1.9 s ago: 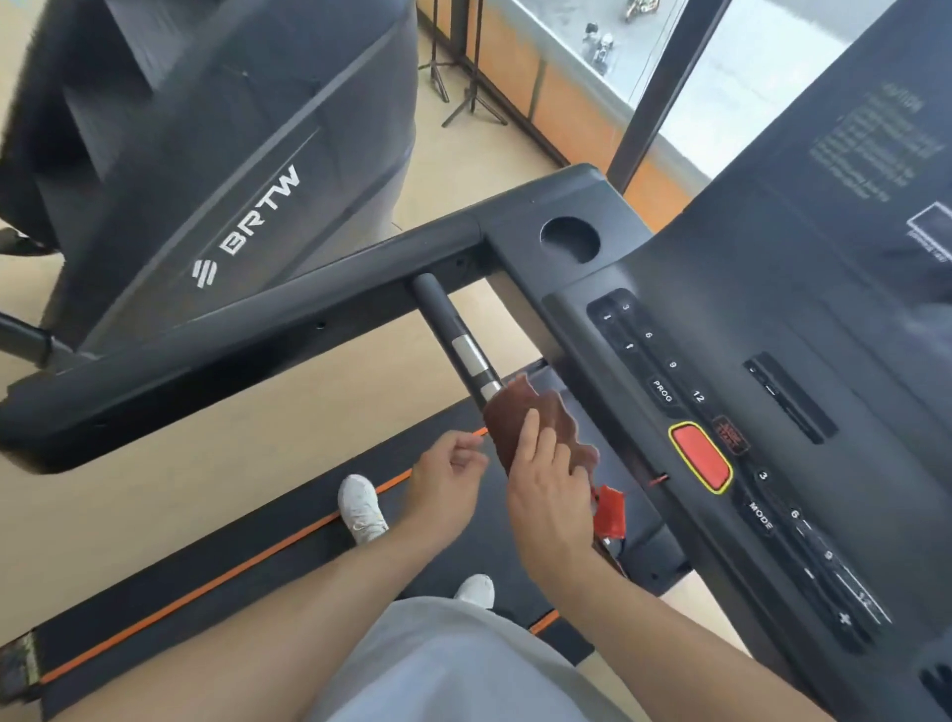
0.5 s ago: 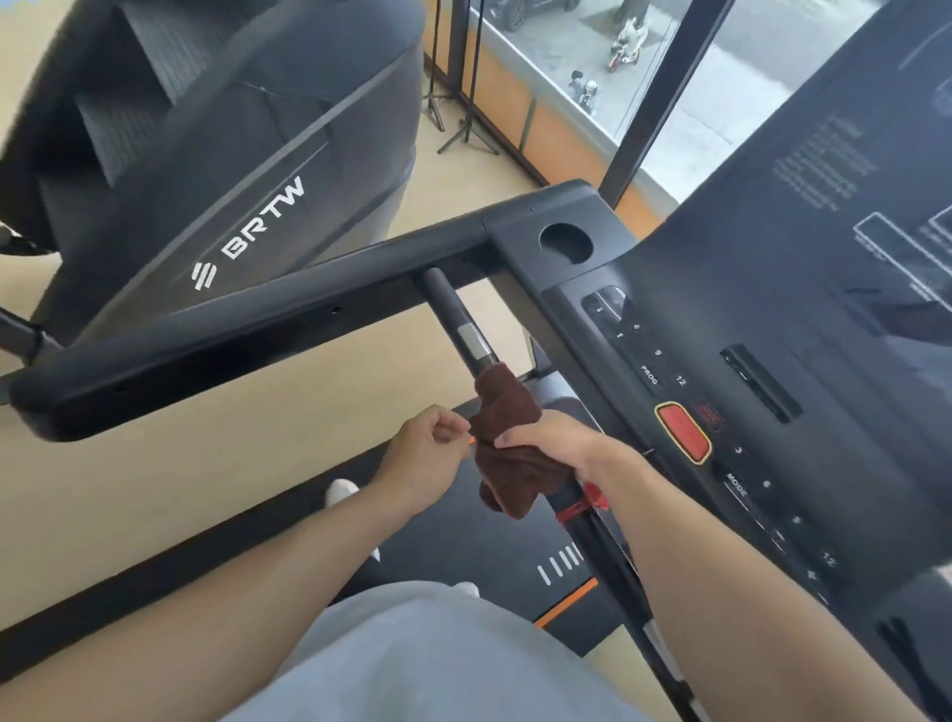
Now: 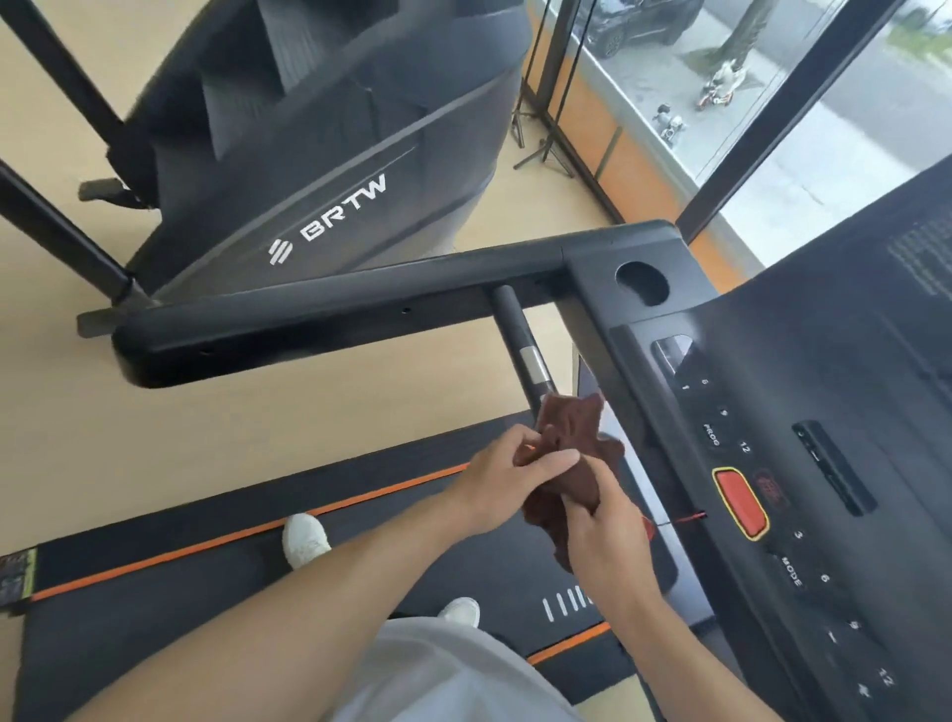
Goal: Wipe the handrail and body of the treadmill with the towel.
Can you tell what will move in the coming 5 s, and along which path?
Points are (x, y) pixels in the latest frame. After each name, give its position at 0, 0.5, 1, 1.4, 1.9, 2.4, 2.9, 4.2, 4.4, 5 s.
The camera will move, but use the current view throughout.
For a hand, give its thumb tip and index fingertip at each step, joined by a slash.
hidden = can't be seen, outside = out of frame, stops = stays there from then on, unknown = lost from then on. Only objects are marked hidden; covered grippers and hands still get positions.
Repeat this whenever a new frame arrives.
brown towel: (570, 464) (250, 307) (142, 372) (164, 336) (219, 323) (198, 341) (148, 364) (404, 287) (258, 320) (353, 314)
left hand: (575, 449)/(558, 455) (240, 315)/(252, 320) (97, 385)/(105, 398) (111, 357)/(128, 369) (122, 363)/(127, 375) (243, 406)/(230, 400) (99, 405)/(102, 393) (126, 292)/(145, 307) (86, 297)/(113, 314) (324, 237)/(332, 251)
right hand: (573, 493)/(549, 452) (252, 303)/(255, 256) (72, 318)/(124, 322) (111, 296)/(180, 312) (214, 291)/(230, 280) (283, 246)/(268, 272) (117, 378)/(132, 332) (368, 329)/(397, 279) (235, 362)/(252, 302) (367, 331)/(354, 281)

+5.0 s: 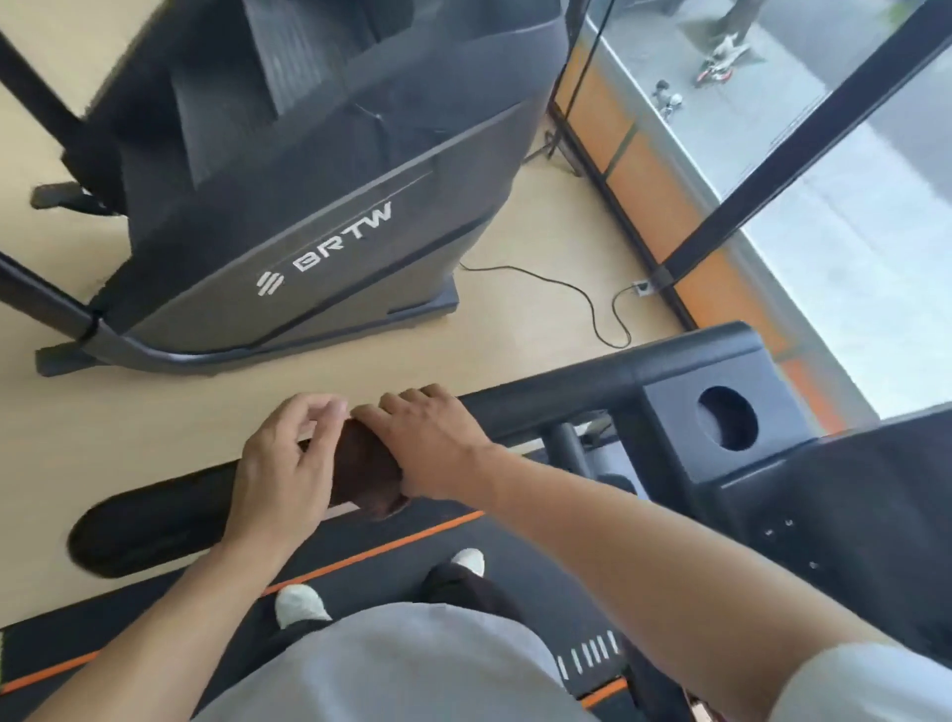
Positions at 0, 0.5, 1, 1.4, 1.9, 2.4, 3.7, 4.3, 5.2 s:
brown towel: (369, 464) (597, 394) (668, 347) (718, 409) (714, 404) (736, 384) (760, 338) (391, 421) (766, 388)
left hand: (337, 406)/(346, 414) (538, 382)/(528, 378) (529, 372)/(526, 366) (569, 374)/(568, 368) (561, 384)/(562, 381) (545, 381)/(546, 379) (487, 350)/(488, 356) (359, 327)/(384, 337) (585, 390)/(591, 407)
right hand: (388, 486)/(369, 418) (595, 395)/(587, 340) (635, 371)/(645, 328) (681, 426)/(717, 395) (689, 403)/(687, 396) (759, 362)/(774, 374) (730, 342)/(738, 325) (345, 437)/(353, 435) (746, 377)/(773, 367)

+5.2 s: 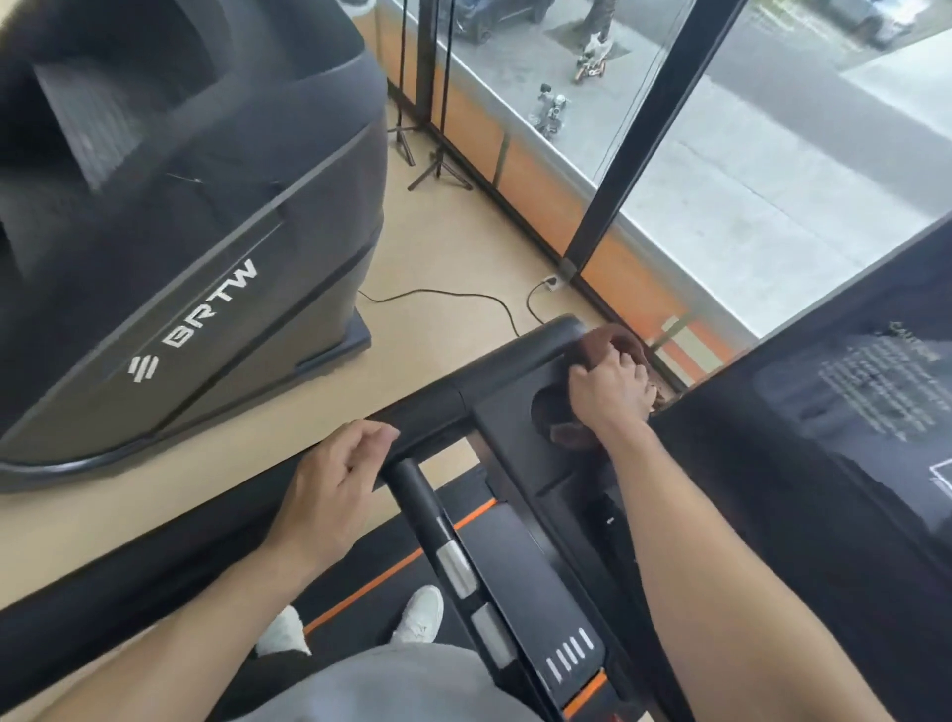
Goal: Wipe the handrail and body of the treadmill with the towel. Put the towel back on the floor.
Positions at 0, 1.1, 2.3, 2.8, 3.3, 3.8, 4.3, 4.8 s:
brown towel: (607, 372) outside outside hidden hidden hidden hidden hidden
left hand: (384, 430)/(401, 443) outside outside unknown
right hand: (584, 367)/(612, 350) outside outside unknown

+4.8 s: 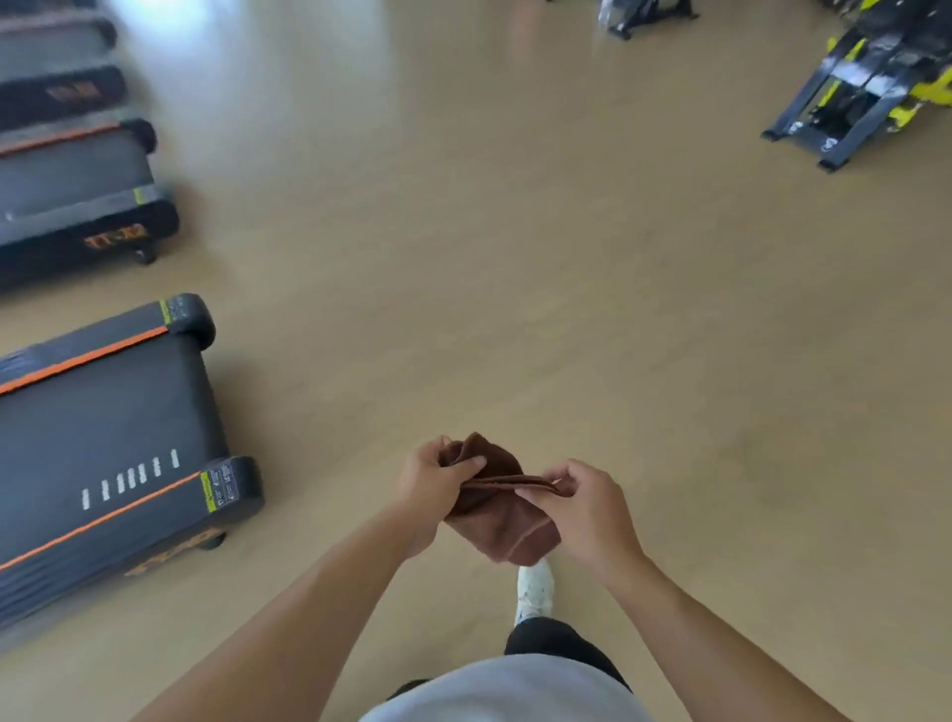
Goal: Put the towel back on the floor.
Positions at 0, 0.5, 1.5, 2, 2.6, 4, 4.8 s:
brown towel: (500, 506) (439, 297) (255, 40) outside outside outside outside
left hand: (486, 459)/(469, 465) (406, 313)/(401, 292) (232, 40)/(240, 40) outside outside outside outside
right hand: (516, 488)/(534, 491) (414, 279)/(400, 271) (241, 25)/(263, 25) outside outside outside outside

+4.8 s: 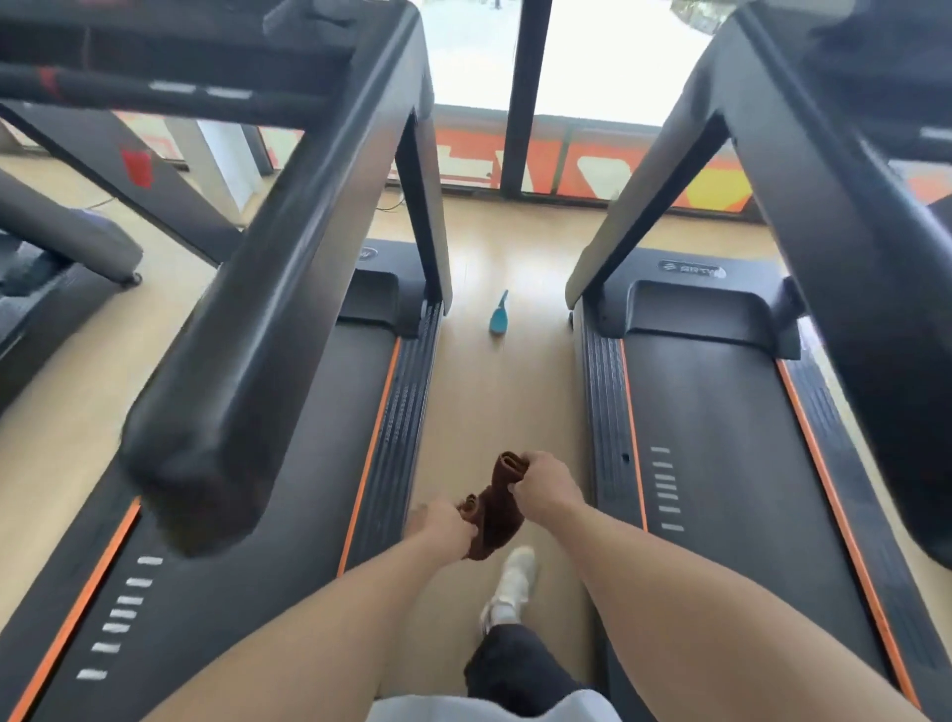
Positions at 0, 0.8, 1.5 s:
brown towel: (494, 509) (530, 247) (514, 254)
left hand: (475, 529)/(474, 521) (526, 257)/(520, 260) (495, 249)/(493, 251)
right hand: (518, 485)/(510, 469) (537, 233)/(531, 231) (535, 261)/(539, 262)

